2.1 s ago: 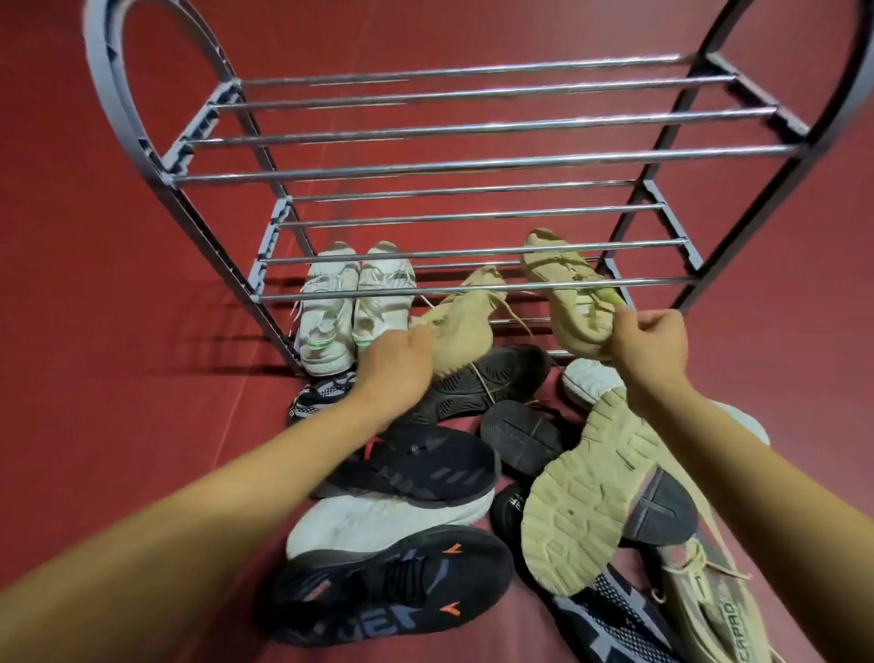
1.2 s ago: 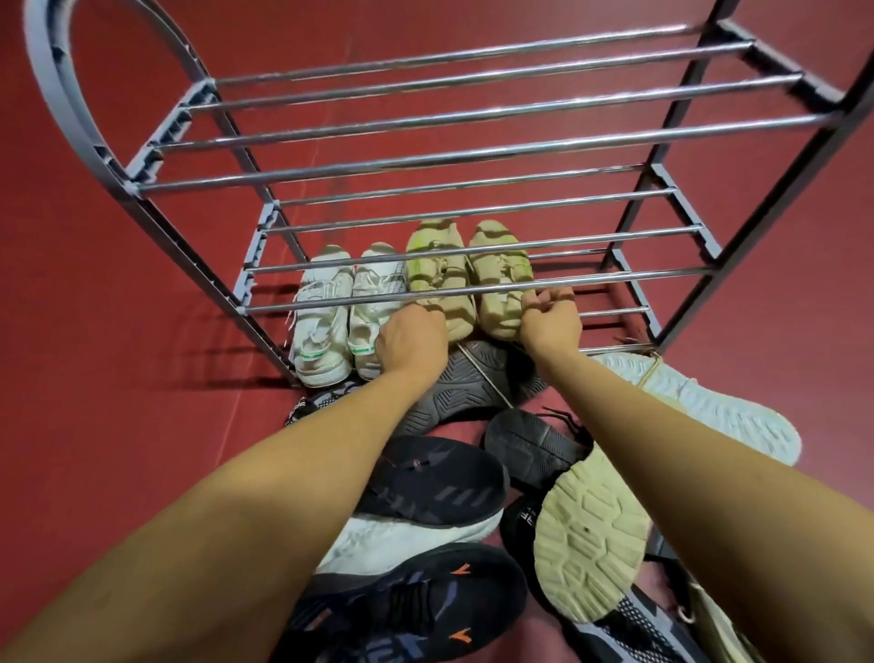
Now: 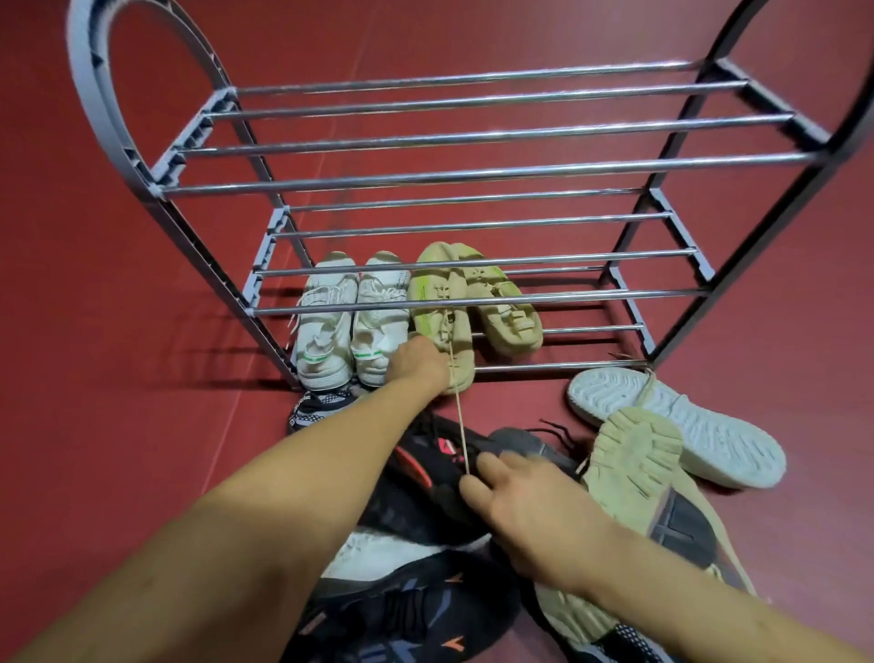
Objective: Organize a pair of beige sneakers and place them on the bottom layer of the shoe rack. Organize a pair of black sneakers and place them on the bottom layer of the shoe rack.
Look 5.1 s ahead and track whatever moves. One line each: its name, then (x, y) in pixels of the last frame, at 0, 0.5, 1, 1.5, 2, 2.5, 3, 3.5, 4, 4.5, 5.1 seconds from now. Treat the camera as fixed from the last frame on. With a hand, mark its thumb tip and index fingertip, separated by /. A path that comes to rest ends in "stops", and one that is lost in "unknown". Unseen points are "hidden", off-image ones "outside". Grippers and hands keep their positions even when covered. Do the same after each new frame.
beige sneaker with lime trim: (500, 302) (500, 302) (500, 302) (495, 300) (492, 323) (486, 331) stops
black sneaker with red heel tab: (457, 478) (483, 536) (487, 538) (487, 538) (487, 538) (494, 555) (473, 504) (507, 451) (643, 441) (565, 463) (533, 465)
black sneaker with red heel tab: (403, 503) (403, 503) (403, 503) (403, 503) (403, 503) (403, 503) (403, 503) (403, 503) (403, 503) (403, 503) (361, 534)
left hand: (441, 353)/(425, 358) (441, 356)/(420, 362) (438, 358)/(418, 359) (455, 405)/(449, 358) (449, 386)/(446, 345) (462, 492)/(498, 449) (442, 453)/(405, 423) (455, 459)/(423, 491) (414, 388)/(361, 413) (364, 404)/(391, 376) (363, 523)/(345, 514)
right hand: (515, 548)/(489, 504) (549, 631)/(556, 616) (625, 313)/(629, 342) (505, 347)/(510, 332) (489, 391)/(506, 362) (548, 420)/(551, 394) (580, 429)/(579, 416) (528, 508)/(503, 466) (645, 460)/(632, 443) (571, 477)/(553, 449) (538, 486)/(529, 443)

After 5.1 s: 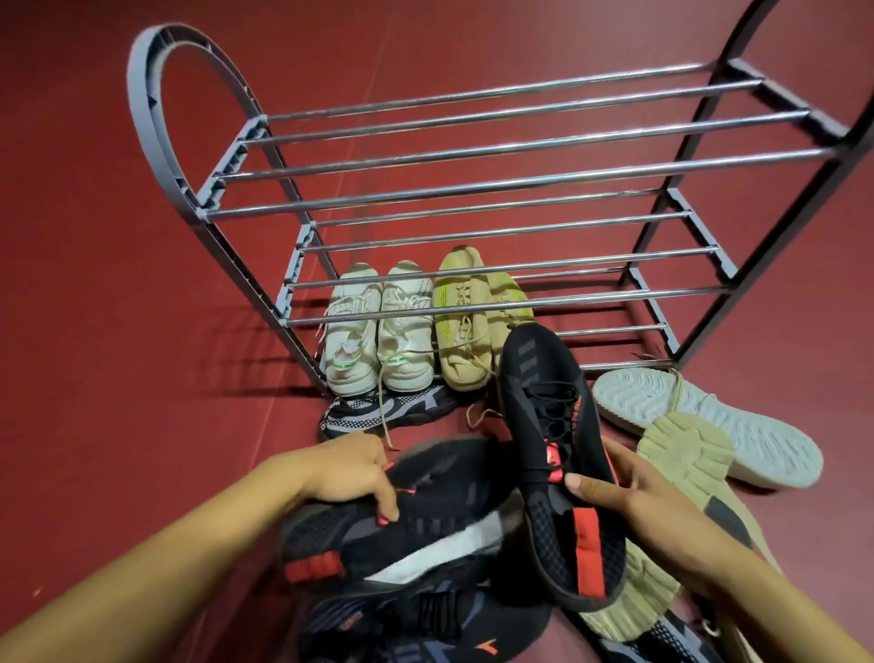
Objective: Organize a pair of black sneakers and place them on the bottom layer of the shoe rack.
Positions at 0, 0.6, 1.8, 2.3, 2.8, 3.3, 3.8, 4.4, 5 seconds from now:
black sneaker with red heel tab: (560, 462) (583, 455) (658, 343) (637, 319) (640, 298) (641, 298) (630, 294) (627, 293) (635, 300)
black sneaker with red heel tab: (403, 513) (492, 442) (594, 337) (575, 318) (584, 303) (590, 289) (566, 296) (566, 297) (567, 305)
left hand: (395, 519)/(377, 511) (496, 459)/(490, 432) (594, 355)/(576, 357) (595, 372)/(587, 331) (622, 379)/(605, 336) (597, 362)/(611, 323) (565, 353)/(581, 332) (559, 359)/(578, 341) (506, 383)/(500, 393)
right hand: (566, 481)/(555, 439) (581, 461)/(570, 424) (688, 350)/(696, 354) (656, 352)/(690, 340) (654, 378)/(660, 372) (655, 373)/(658, 360) (623, 364)/(645, 345) (650, 366)/(641, 339) (730, 374)/(723, 360)

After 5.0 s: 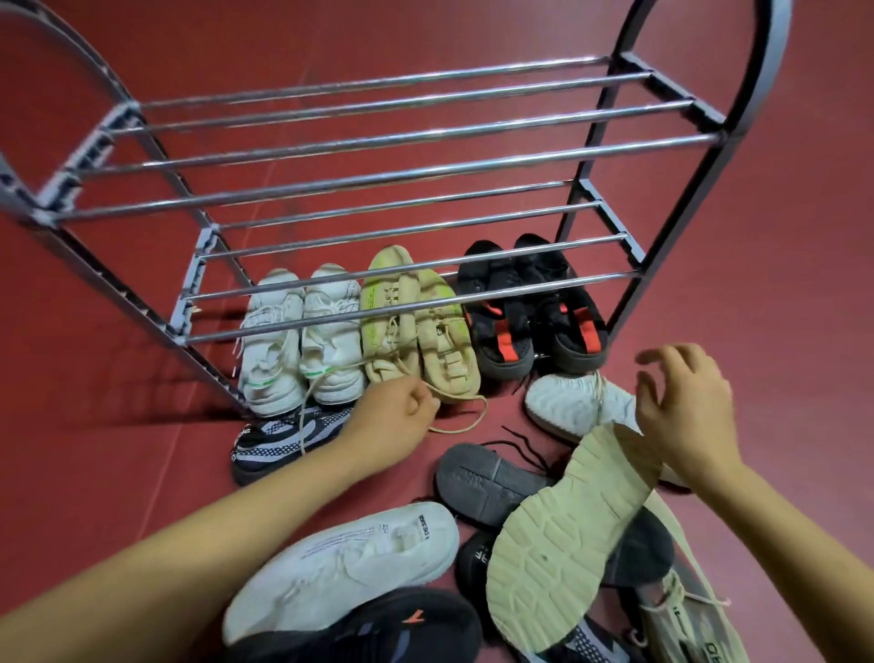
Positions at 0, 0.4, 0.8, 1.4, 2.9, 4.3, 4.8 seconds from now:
white sneaker with black lettering: (344, 569) (354, 568) (338, 573) (416, 511) (406, 531) (308, 492) (464, 522)
white sneaker with black lettering: (601, 417) (601, 417) (601, 417) (601, 417) (693, 457) (443, 555) (445, 659)
left hand: (435, 398)/(429, 409) (369, 602)/(361, 516) (366, 564)/(352, 546) (425, 512)/(419, 497) (412, 518)/(397, 504) (295, 496)/(297, 528) (447, 522)/(456, 518)
right hand: (653, 378)/(646, 364) (567, 424)/(575, 411) (435, 487)/(447, 453) (418, 528)/(414, 526) (671, 452)/(730, 459) (484, 537)/(495, 568) (544, 456)/(502, 487)

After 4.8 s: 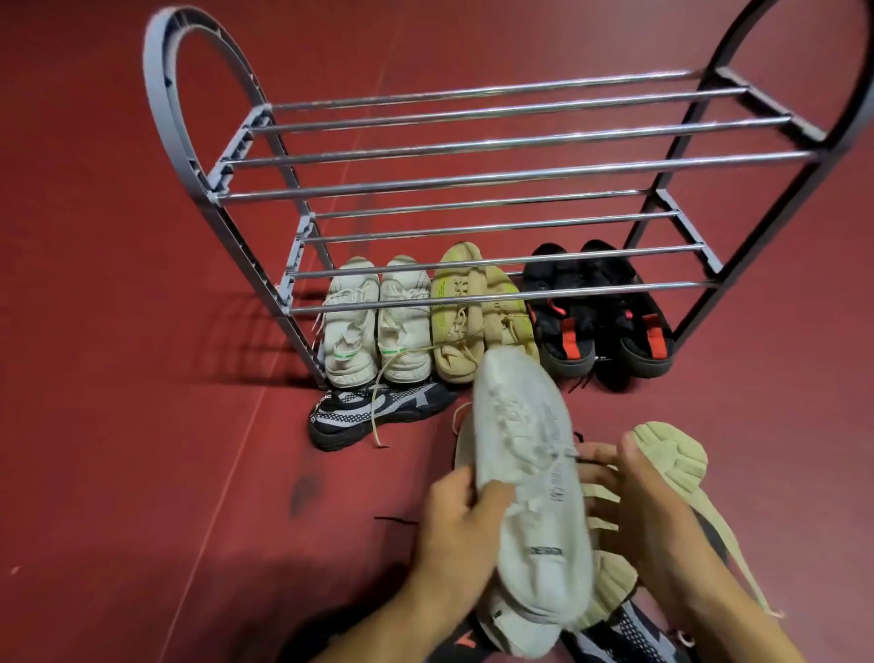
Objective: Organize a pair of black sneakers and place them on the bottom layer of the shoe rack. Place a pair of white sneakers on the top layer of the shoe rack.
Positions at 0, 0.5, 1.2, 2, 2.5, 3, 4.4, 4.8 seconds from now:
white sneaker with black lettering: (533, 481) (575, 506) (608, 479) (408, 246) (402, 237) (397, 247) stops
white sneaker with black lettering: (503, 601) (496, 528) (490, 481) (336, 243) (333, 238) (324, 245) stops
black and grey mesh sneaker: (380, 411) (380, 411) (380, 411) (380, 411) (380, 411) (380, 411) (411, 457) (412, 457)
black and blue sneaker with orange logos: (555, 453) (555, 453) (555, 453) (555, 453) (555, 453) (555, 453) (555, 453) (524, 466)
left hand: (511, 485)/(516, 486) (510, 561)/(493, 549) (460, 489)/(467, 501) (319, 238)/(311, 256) (359, 288)/(331, 258) (329, 307)/(312, 263) (371, 524)/(377, 506) (390, 515)/(393, 496)
right hand: (610, 433)/(563, 462) (570, 522)/(597, 488) (604, 553)/(650, 566) (426, 240)/(440, 252) (386, 299)/(419, 263) (377, 314)/(415, 269) (521, 496)/(535, 427) (509, 508)/(544, 433)

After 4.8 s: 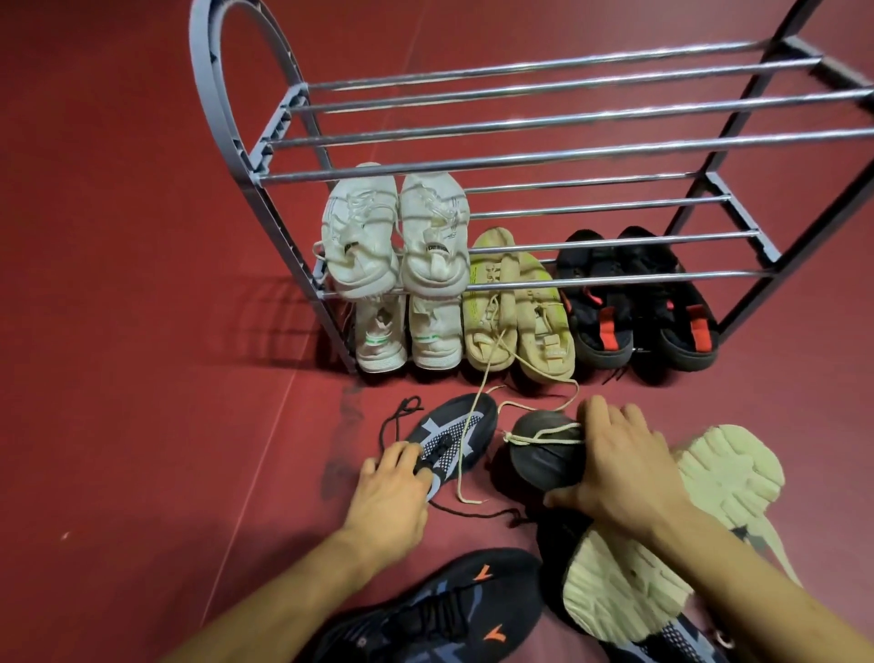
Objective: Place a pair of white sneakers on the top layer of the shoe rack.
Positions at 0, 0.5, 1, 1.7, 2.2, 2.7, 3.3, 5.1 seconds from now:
black and grey mesh sneaker: (662, 643) (662, 643) (662, 643) (662, 643) (662, 643) (662, 643) (662, 643) (780, 483)
black and blue sneaker with orange logos: (574, 461) (549, 514) (536, 526) stops
cream sneaker with grey and pink pattern: (669, 533) (669, 533) (669, 533) (650, 547) (666, 459) (576, 488) stops
cream sneaker with grey and pink pattern: (767, 547) (767, 547) (767, 547) (767, 547) (767, 547) (756, 602) (723, 453) (673, 425)
right hand: (543, 501)/(580, 426) (631, 622)/(584, 572) (682, 464)/(698, 454) (616, 489)/(660, 524) (696, 485)/(689, 447) (680, 519)/(701, 458) (738, 450)/(762, 404) (797, 432)/(779, 382)

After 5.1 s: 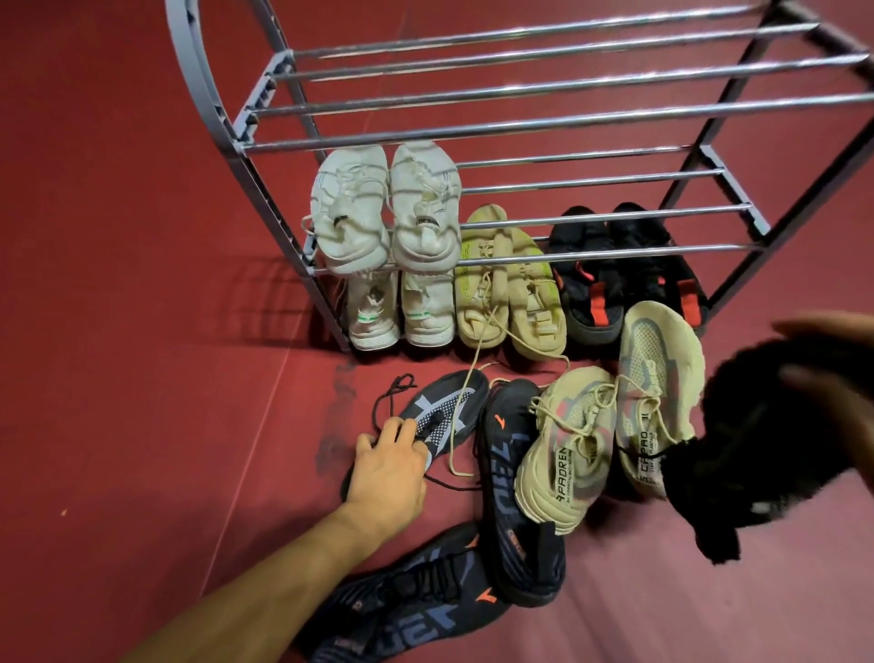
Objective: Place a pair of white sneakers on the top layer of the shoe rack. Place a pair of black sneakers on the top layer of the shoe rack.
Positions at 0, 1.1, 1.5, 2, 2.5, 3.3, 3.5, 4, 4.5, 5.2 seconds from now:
black and grey mesh sneaker: (434, 422) (430, 466) (483, 391) (509, 194) (494, 195) (501, 196) stops
black and grey mesh sneaker: (758, 437) (566, 394) (634, 396) (576, 189) (564, 191) (572, 194) stops
black and blue sneaker with orange logos: (519, 492) (519, 492) (519, 492) (519, 492) (519, 492) (525, 488) (550, 500) (491, 458) (412, 460) (392, 464)
black and blue sneaker with orange logos: (406, 597) (406, 597) (406, 597) (406, 597) (406, 597) (406, 597) (406, 597) (406, 597) (406, 597) (484, 516)
left hand: (420, 473)/(415, 450) (445, 475)/(423, 470) (486, 385)/(473, 376) (526, 168)/(482, 184) (549, 276)/(508, 221) (497, 418)/(485, 405) (527, 475)/(470, 510) (471, 449)/(468, 463) (386, 444)/(384, 455) (367, 447)/(372, 452)
right hand: (779, 396)/(764, 349) (584, 421)/(584, 393) (679, 389)/(669, 382) (600, 182)/(623, 191) (539, 262)/(573, 226) (530, 485)/(552, 491) (526, 484)/(567, 477) (540, 470)/(521, 471) (507, 459)/(501, 442) (516, 416)/(504, 407)

